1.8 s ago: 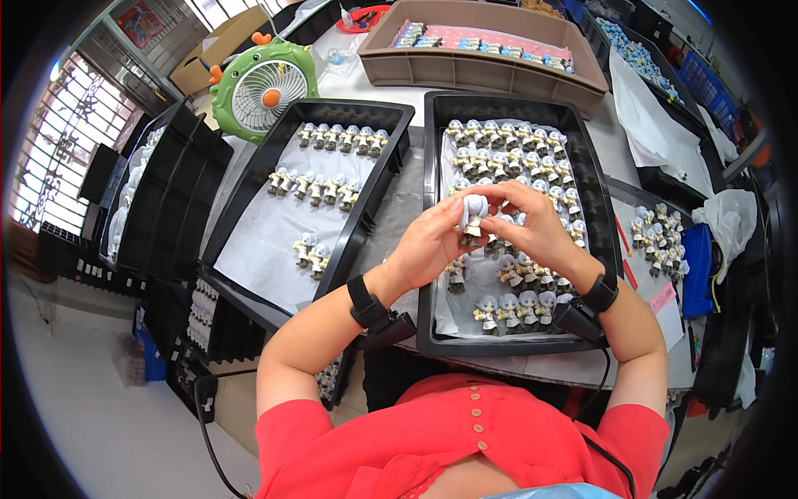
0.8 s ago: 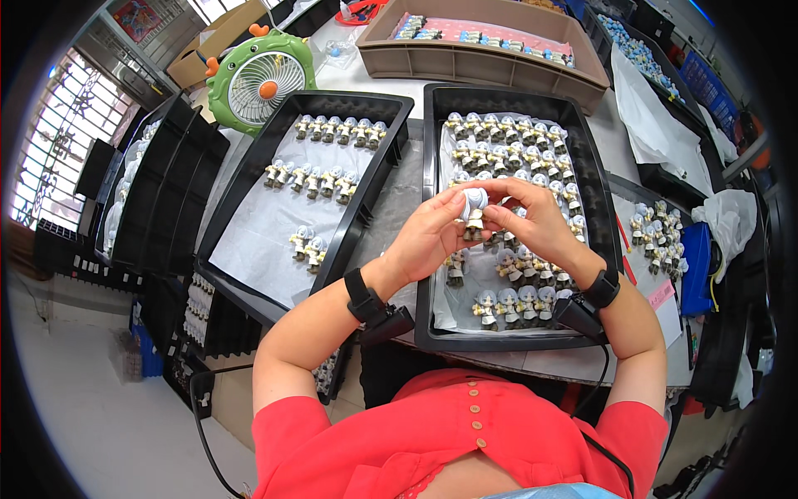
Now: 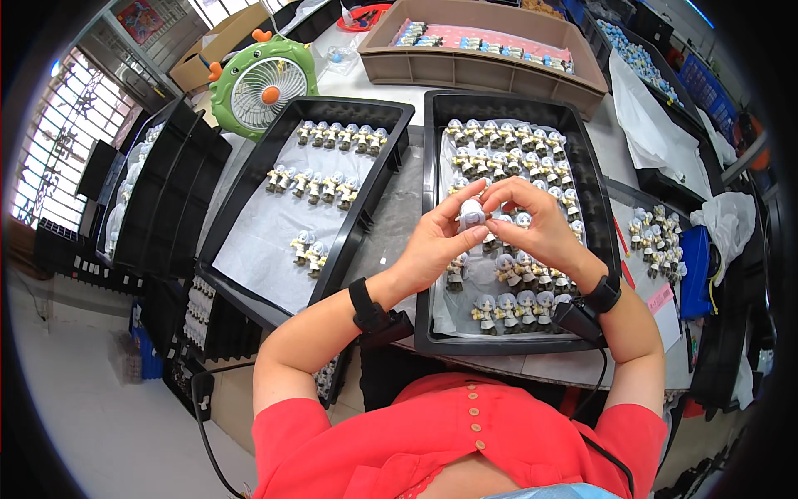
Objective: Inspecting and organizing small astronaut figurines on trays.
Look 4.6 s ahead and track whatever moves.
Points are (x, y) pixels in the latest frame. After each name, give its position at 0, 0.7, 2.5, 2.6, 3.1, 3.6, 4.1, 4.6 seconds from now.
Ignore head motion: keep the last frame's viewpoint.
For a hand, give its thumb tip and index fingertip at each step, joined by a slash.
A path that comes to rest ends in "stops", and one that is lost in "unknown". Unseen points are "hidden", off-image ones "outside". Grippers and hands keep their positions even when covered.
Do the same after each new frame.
white and gold astronaut figurine: (471, 217) (308, 193) (287, 248) stops
white and gold astronaut figurine: hidden (485, 230) (485, 230) (485, 230) (502, 230) (504, 217) (486, 208) (484, 204)
left hand: (485, 228)/(481, 182) (318, 211)/(326, 184) (288, 238)/(303, 222) (288, 233)/(302, 218) (479, 234)/(493, 216) (487, 228)/(488, 206) (484, 218)/(485, 190) (471, 207)/(481, 180)
right hand: (494, 224)/(494, 211) (502, 205)/(499, 199) (502, 208)/(499, 201) (500, 209)/(497, 201) (505, 242)/(497, 214) (505, 226)/(497, 193) (489, 228)/(483, 182) (489, 240)/(482, 168)

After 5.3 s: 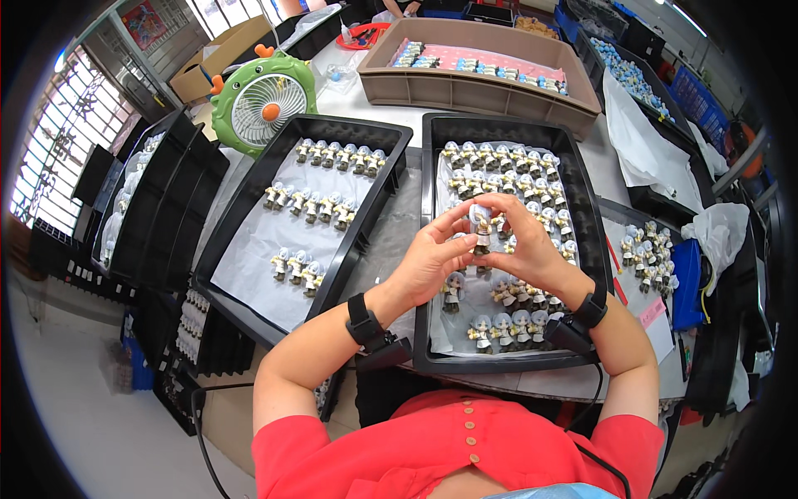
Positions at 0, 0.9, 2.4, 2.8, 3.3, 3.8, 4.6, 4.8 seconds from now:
white and gold astronaut figurine: (480, 228) (478, 227) (475, 231) (475, 231) (476, 229) (475, 228) (439, 198) (448, 159)
left hand: (473, 236)/(473, 204) (467, 230)/(470, 207) (478, 236)/(471, 205) (475, 233)/(476, 205) (475, 233)/(475, 202) (473, 236)/(472, 204) (437, 190)/(438, 188) (435, 147)/(442, 147)
right hand: (481, 260)/(480, 202) (483, 261)/(480, 201) (472, 263)/(476, 205) (470, 263)/(478, 207) (473, 261)/(482, 204) (474, 258)/(480, 205) (470, 254)/(478, 195) (457, 278)/(444, 240)

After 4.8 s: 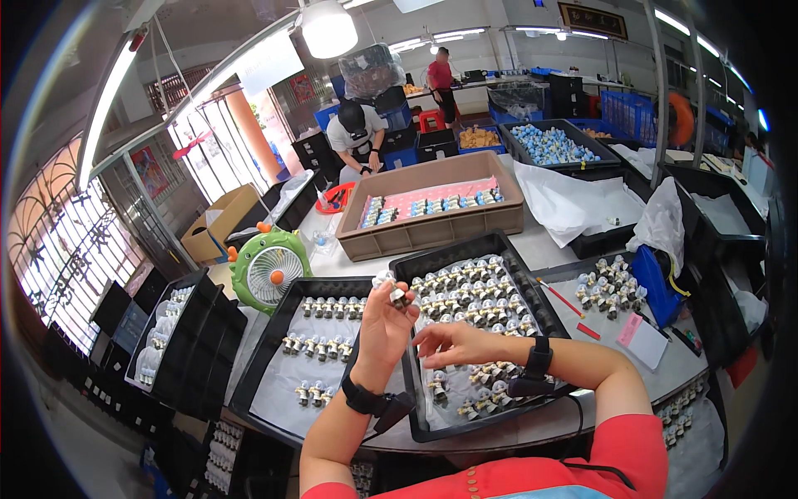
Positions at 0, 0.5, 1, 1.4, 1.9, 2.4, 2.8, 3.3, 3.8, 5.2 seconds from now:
white and gold astronaut figurine: (393, 291) (396, 250) (424, 271) (410, 299) (404, 331) (410, 336) (414, 339) (419, 342) (424, 343) (427, 345)
left hand: (384, 285)/(389, 284) (396, 246)/(393, 243) (443, 274)/(409, 247) (411, 299)/(410, 287) (403, 327)/(406, 325) (409, 336)/(416, 322) (411, 336)/(420, 325) (424, 338)/(430, 329) (432, 338)/(441, 329) (437, 341)/(441, 339)
right hand: (427, 367)/(415, 346) (431, 388)/(416, 361) (425, 393)/(420, 369) (427, 382)/(416, 368) (429, 373)/(425, 368) (431, 369)/(430, 364) (433, 365)/(432, 363) (439, 339)/(436, 341) stops

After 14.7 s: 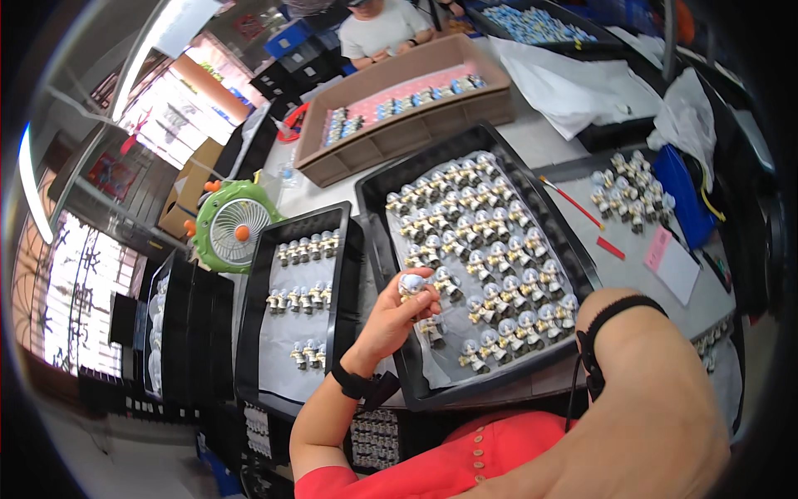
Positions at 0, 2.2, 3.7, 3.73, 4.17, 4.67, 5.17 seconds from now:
left hand: (424, 293)/(428, 273) (439, 287)/(442, 267) (428, 293)/(431, 273) stops

